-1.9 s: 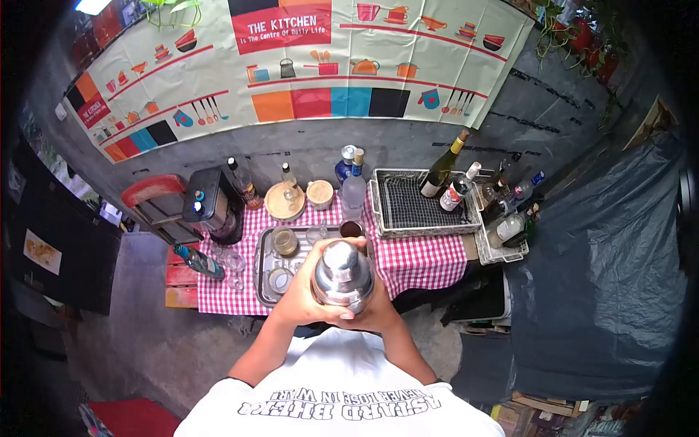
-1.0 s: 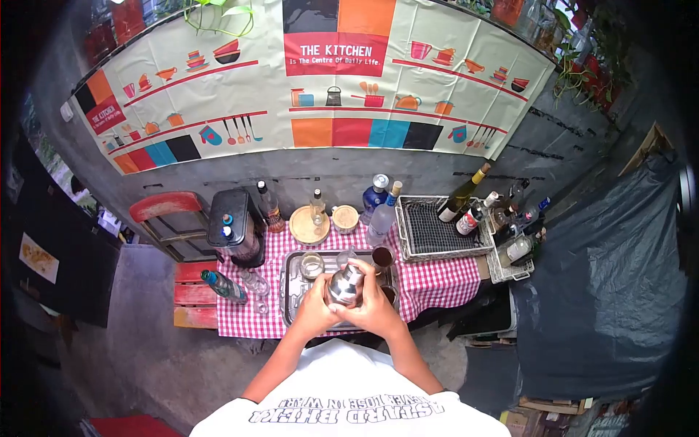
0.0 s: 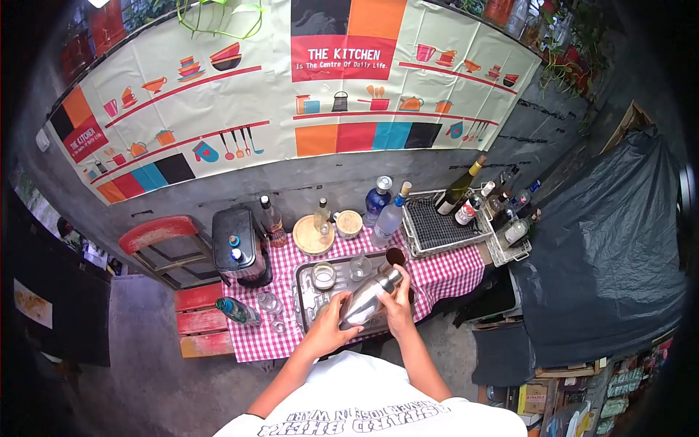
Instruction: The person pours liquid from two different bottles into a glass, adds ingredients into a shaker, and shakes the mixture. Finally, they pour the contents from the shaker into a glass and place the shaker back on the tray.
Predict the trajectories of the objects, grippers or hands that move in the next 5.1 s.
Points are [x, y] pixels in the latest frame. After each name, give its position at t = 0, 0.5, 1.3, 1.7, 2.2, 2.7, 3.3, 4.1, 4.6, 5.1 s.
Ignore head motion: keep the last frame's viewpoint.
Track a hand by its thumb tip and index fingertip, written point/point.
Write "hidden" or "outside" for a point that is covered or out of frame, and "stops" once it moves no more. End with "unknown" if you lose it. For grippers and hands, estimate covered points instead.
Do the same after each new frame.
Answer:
stainless steel cocktail shaker: [367, 299] [388, 301] [406, 299] [406, 301] [393, 290] [343, 307] [328, 307] [339, 300] [364, 305] [397, 300]
small steel shaker cap: [393, 275] [393, 287] [423, 278] [421, 284] [411, 264] [347, 298] [359, 284] [368, 278] [373, 297] [421, 279]
left hand: [362, 329]/[348, 295] [392, 327]/[375, 289] [414, 321]/[390, 297] [414, 319]/[395, 294] [392, 322]/[367, 292] [352, 328]/[328, 299] [327, 334]/[311, 299] [336, 329]/[316, 294] [371, 321]/[346, 292] [388, 327]/[376, 297]
right hand: [377, 292]/[394, 266] [384, 319]/[398, 274] [429, 291]/[414, 270] [426, 291]/[410, 281] [409, 291]/[416, 251] [347, 326]/[346, 285] [347, 307]/[361, 273] [357, 301]/[374, 266] [364, 331]/[383, 294] [409, 302]/[421, 269]

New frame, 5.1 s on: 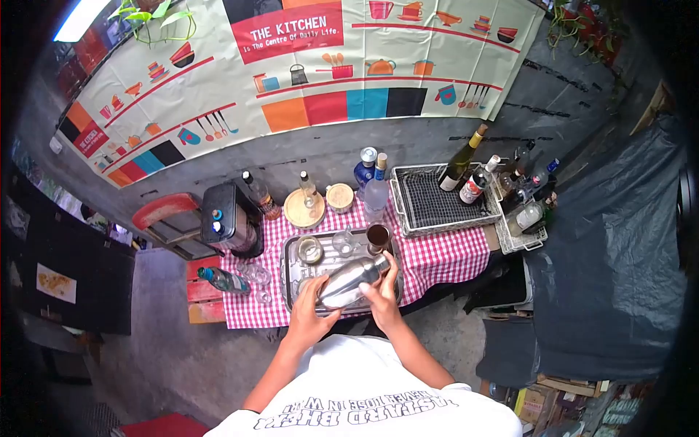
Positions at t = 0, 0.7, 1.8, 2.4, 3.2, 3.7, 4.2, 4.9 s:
stainless steel cocktail shaker: [349, 283] [390, 291] [282, 285] [282, 291] [319, 284] [360, 283] [386, 291] [387, 296]
small steel shaker cap: [380, 263] [415, 279] [310, 259] [304, 280] [334, 275] [387, 268] [414, 277] [402, 285]
left hand: [339, 310]/[325, 277] [382, 317]/[373, 282] [281, 314]/[262, 280] [278, 313]/[264, 277] [320, 311]/[301, 270] [355, 310]/[344, 272] [384, 317]/[372, 284] [388, 316]/[374, 282]
right hand: [361, 287]/[385, 251] [408, 291]/[414, 269] [290, 291]/[317, 249] [307, 289]/[310, 271] [309, 306]/[329, 262] [385, 280]/[390, 257] [409, 286]/[411, 267] [381, 319]/[399, 285]

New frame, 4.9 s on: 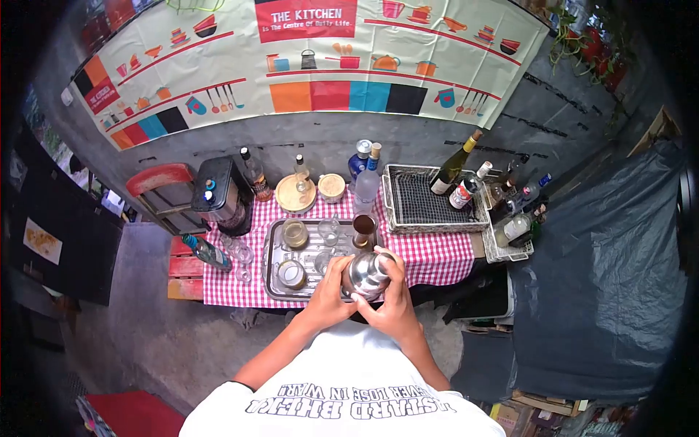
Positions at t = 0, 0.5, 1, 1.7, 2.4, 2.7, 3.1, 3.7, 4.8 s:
stainless steel cocktail shaker: [366, 274] [330, 262] [291, 259] [262, 257] [300, 263] [329, 265] [353, 261] [348, 259] [294, 245]
small steel shaker cap: [381, 264] [358, 246] [314, 245] [276, 251] [321, 252] [354, 253] [381, 245] [371, 238] [315, 230]
left hand: [364, 298]/[354, 259] [327, 288]/[310, 247] [286, 281]/[273, 246] [263, 284]/[254, 243] [297, 282]/[286, 246] [325, 282]/[315, 248] [346, 289]/[334, 250] [345, 290]/[325, 251] [288, 275]/[276, 237]
right hand: [357, 297]/[378, 259] [355, 260]/[363, 236] [315, 256]/[323, 238] [250, 275]/[266, 234] [325, 261]/[327, 248] [353, 263]/[355, 250] [358, 267]/[386, 236] [349, 270]/[375, 227] [290, 256]/[319, 218]

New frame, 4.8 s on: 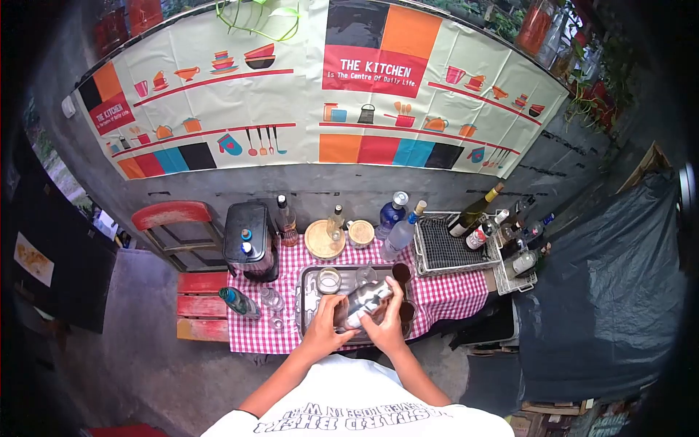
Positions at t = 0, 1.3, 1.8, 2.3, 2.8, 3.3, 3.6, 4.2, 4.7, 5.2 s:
stainless steel cocktail shaker: [364, 305] [397, 308] [442, 305] [448, 312] [446, 317] [440, 318] [414, 317] [347, 307] [331, 312] [308, 313]
small steel shaker cap: [384, 291] [420, 300] [461, 295] [465, 298] [461, 307] [463, 304] [428, 309] [372, 294] [359, 299] [309, 320]
left hand: [357, 332]/[344, 298] [404, 327]/[394, 295] [430, 330]/[428, 298] [440, 333]/[437, 304] [454, 334]/[450, 306] [433, 340]/[428, 310] [406, 337]/[396, 305] [353, 325]/[332, 293] [326, 336]/[313, 302] [311, 340]/[300, 292]
right hand: [362, 315]/[389, 280] [415, 304]/[411, 295] [442, 316]/[465, 287] [447, 322]/[468, 290] [457, 312]/[452, 306] [447, 319]/[463, 296] [407, 335]/[433, 305] [370, 301]/[373, 287] [343, 311]/[364, 290] [307, 321]/[316, 288]

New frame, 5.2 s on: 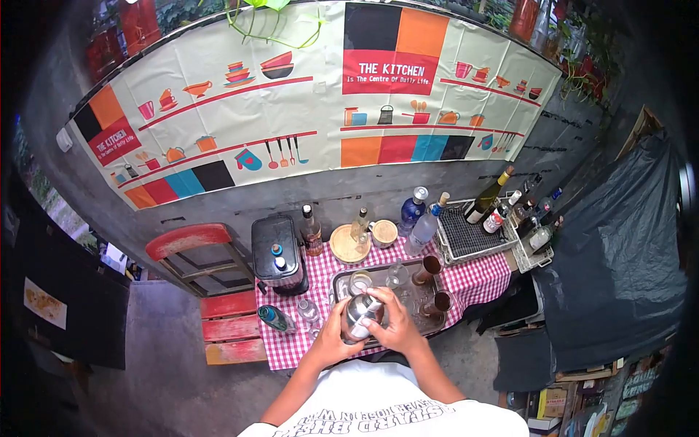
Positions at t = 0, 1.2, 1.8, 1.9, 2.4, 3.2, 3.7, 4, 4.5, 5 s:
stainless steel cocktail shaker: [362, 317] [433, 308] [468, 295] [471, 295] [469, 297] [439, 300] [448, 299] [459, 301] [446, 298] [407, 301]
small steel shaker cap: [364, 323] [446, 290] [476, 274] [479, 271] [482, 267] [465, 272] stops
left hand: [365, 343]/[348, 298] [430, 332]/[419, 290] [470, 323]/[452, 278] [474, 323]/[455, 279] [480, 321]/[458, 279] [458, 318]/[425, 291] [465, 318]/[433, 289] [467, 320]/[444, 290] [451, 329]/[425, 292] [375, 340]/[354, 308]
right hand: [364, 324]/[369, 291] [445, 301]/[445, 283] [483, 283]/[475, 270] [487, 280]/[476, 270] [498, 265]/[481, 265] [463, 274]/[468, 267] [459, 276]/[464, 260] [481, 292]/[478, 263] [436, 314]/[453, 271] [401, 314]/[406, 276]

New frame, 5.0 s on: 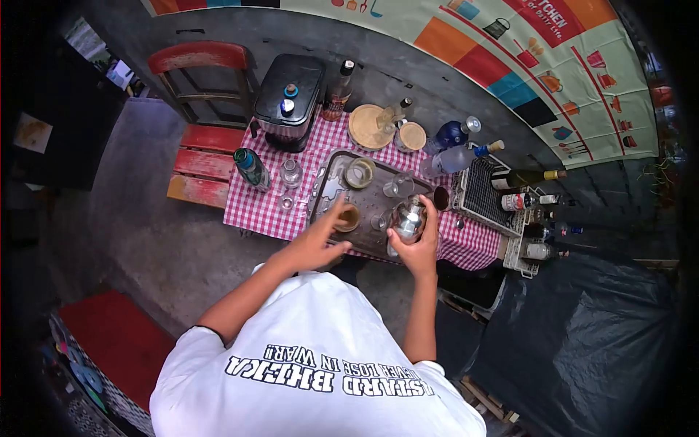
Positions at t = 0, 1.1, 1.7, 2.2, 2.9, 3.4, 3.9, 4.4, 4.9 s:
stainless steel cocktail shaker: [406, 223] [385, 195] [384, 193] [383, 192] [381, 195] [383, 196] [387, 197] [399, 189] [390, 188]
left hand: [349, 246]/[345, 197] [270, 222]/[247, 185] unknown
right hand: [391, 233]/[421, 196] [371, 199]/[378, 162] [370, 197]/[377, 160] [369, 196]/[376, 160] [366, 199]/[372, 163] [368, 201]/[374, 165] [373, 199]/[377, 165] [385, 196]/[387, 159] [375, 192]/[376, 160]

